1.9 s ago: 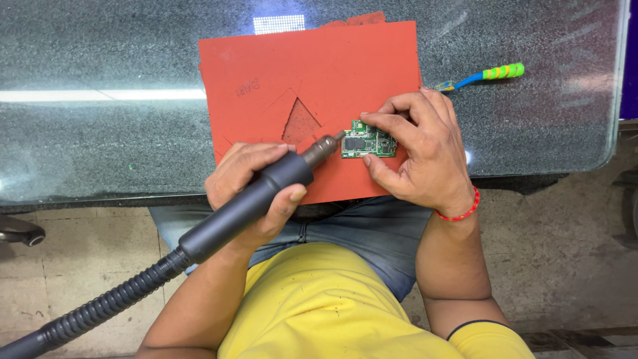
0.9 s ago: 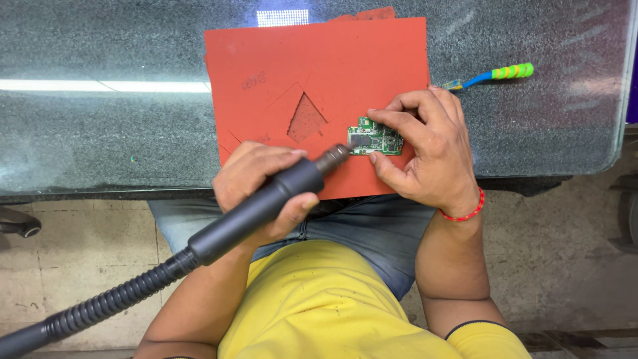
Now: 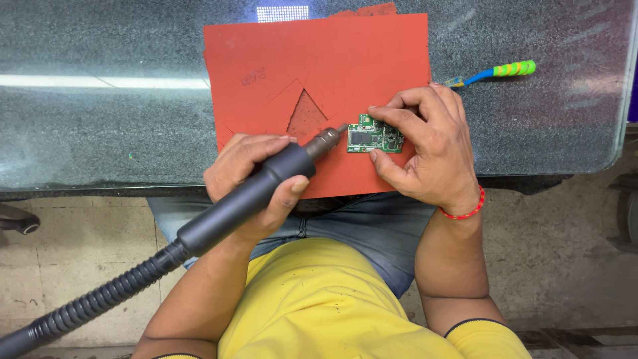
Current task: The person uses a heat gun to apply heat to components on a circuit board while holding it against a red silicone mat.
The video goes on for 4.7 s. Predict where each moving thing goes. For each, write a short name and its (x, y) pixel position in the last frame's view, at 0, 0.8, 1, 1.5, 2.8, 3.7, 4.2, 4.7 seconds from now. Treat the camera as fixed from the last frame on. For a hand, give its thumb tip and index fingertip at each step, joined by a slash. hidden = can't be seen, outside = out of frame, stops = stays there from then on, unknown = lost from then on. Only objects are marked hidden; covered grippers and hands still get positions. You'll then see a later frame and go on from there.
black heat gun with ribbed hose: (254, 196) (269, 199) (268, 200) (262, 204) (261, 202) outside outside outside
small green circuit board: (375, 135) (375, 134) (375, 135) (374, 135) (375, 135) (350, 64) (350, 32) (346, 38)
left hand: (311, 181)/(286, 145) (330, 198)/(302, 149) (327, 200)/(302, 155) (317, 187)/(298, 154) (320, 185)/(297, 152) outside outside outside
right hand: (373, 154)/(375, 114) (373, 153)/(375, 113) (373, 154)/(375, 113) (373, 155)/(374, 113) (371, 154)/(374, 114) (354, 82)/(349, 38) (353, 56)/(339, 7) (356, 72)/(336, 12)

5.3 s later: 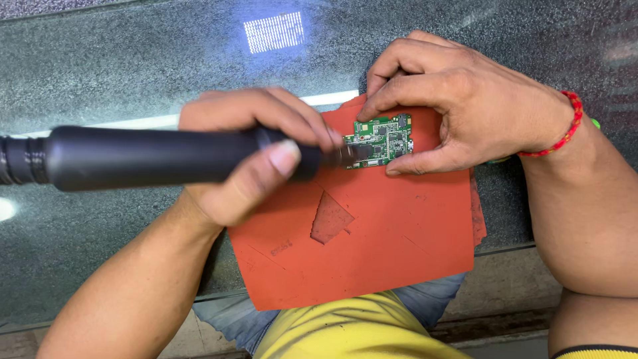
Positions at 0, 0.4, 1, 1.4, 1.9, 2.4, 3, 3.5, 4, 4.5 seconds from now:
black heat gun with ribbed hose: (194, 157) (193, 148) (191, 143) (209, 156) (201, 146) (191, 145) (192, 139) (203, 139) (188, 140) (183, 130)
left hand: (289, 156)/(307, 142) (286, 140)/(306, 126) (279, 134)/(302, 127) (291, 148)/(311, 133) (286, 139)/(305, 131) (285, 147)/(305, 140) (283, 141)/(305, 131) (294, 144)/(311, 128) (275, 134)/(295, 128) (268, 118)/(289, 117)
right hand: (397, 171)/(370, 119) (403, 124)/(386, 113) (404, 125)/(389, 116) (403, 118)/(390, 113) (404, 119)/(393, 112) (396, 119)/(392, 111) (389, 118)/(386, 110) stops

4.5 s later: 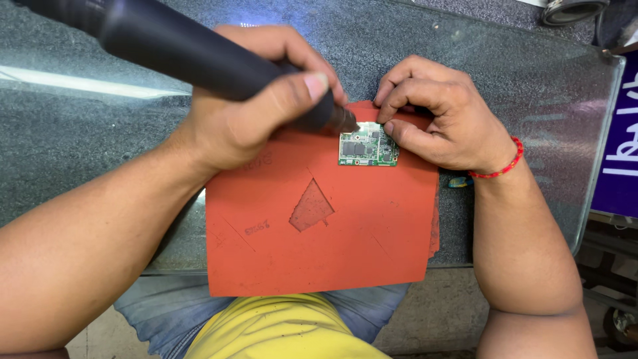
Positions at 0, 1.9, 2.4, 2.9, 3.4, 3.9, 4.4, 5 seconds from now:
black heat gun with ribbed hose: (229, 68) (226, 96) (240, 91) (247, 99) (238, 95) (223, 91) (241, 92) (241, 91)
left hand: (317, 78)/(326, 87) (271, 93)/(277, 85) (288, 78)/(293, 78) (314, 118)/(328, 117) (316, 114)/(326, 118) (305, 101)/(316, 98) (326, 115)/(330, 124) (323, 102)/(330, 105)

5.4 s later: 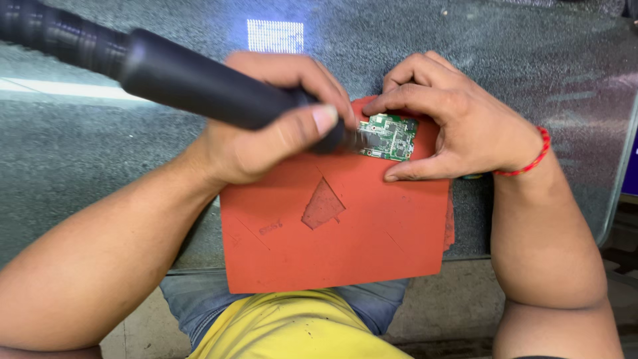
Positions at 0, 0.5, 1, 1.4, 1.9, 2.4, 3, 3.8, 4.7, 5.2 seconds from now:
black heat gun with ribbed hose: (239, 98) (234, 92) (238, 95) (238, 103) (237, 100) (241, 102) (241, 103) (250, 110) stops
left hand: (325, 117)/(336, 118) (324, 105)/(334, 106) (322, 106)/(333, 104) (328, 115)/(335, 117) (328, 111)/(337, 102) (327, 118)/(337, 112) (328, 122)/(336, 117) (333, 140)/(343, 131) (331, 127)/(341, 124) (335, 130)/(344, 122)
right hand: (392, 177)/(373, 112) (415, 172)/(378, 118) (423, 179)/(378, 125) (415, 172)/(380, 119) (408, 173)/(382, 119) (410, 167)/(382, 117) (401, 178)/(383, 117) (398, 159)/(383, 110) (397, 160)/(395, 113) (395, 161)/(395, 111)

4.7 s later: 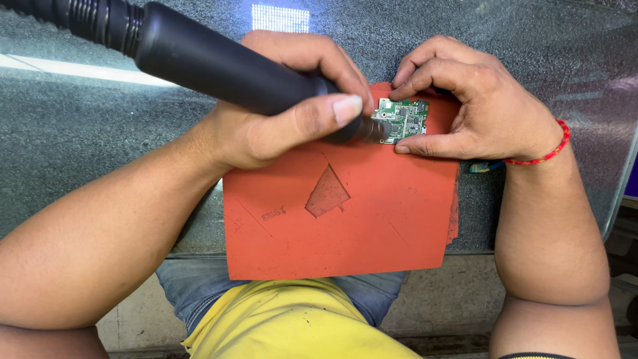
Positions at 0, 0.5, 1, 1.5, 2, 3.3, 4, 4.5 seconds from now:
black heat gun with ribbed hose: (257, 81) (260, 83) (271, 91) (266, 85) (250, 86) (249, 81) (238, 67) (253, 82)
left hand: (346, 106)/(355, 105) (351, 108)/(358, 102) (353, 109)/(361, 93) (355, 109)/(364, 105) (338, 102)/(344, 100) (340, 98)/(343, 103) (329, 67)/(341, 75) (343, 97)/(350, 102)

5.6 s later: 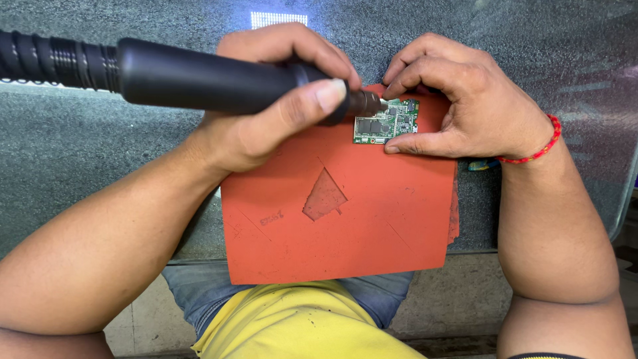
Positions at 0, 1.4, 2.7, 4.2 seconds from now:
black heat gun with ribbed hose: (244, 87) (256, 98) (266, 106) (253, 84)
small green circuit board: (386, 122) (391, 121) (397, 122) (399, 123)
left hand: (337, 102)/(347, 91) (341, 122)/(345, 116) (339, 122)/(349, 108) (326, 75)/(334, 68)

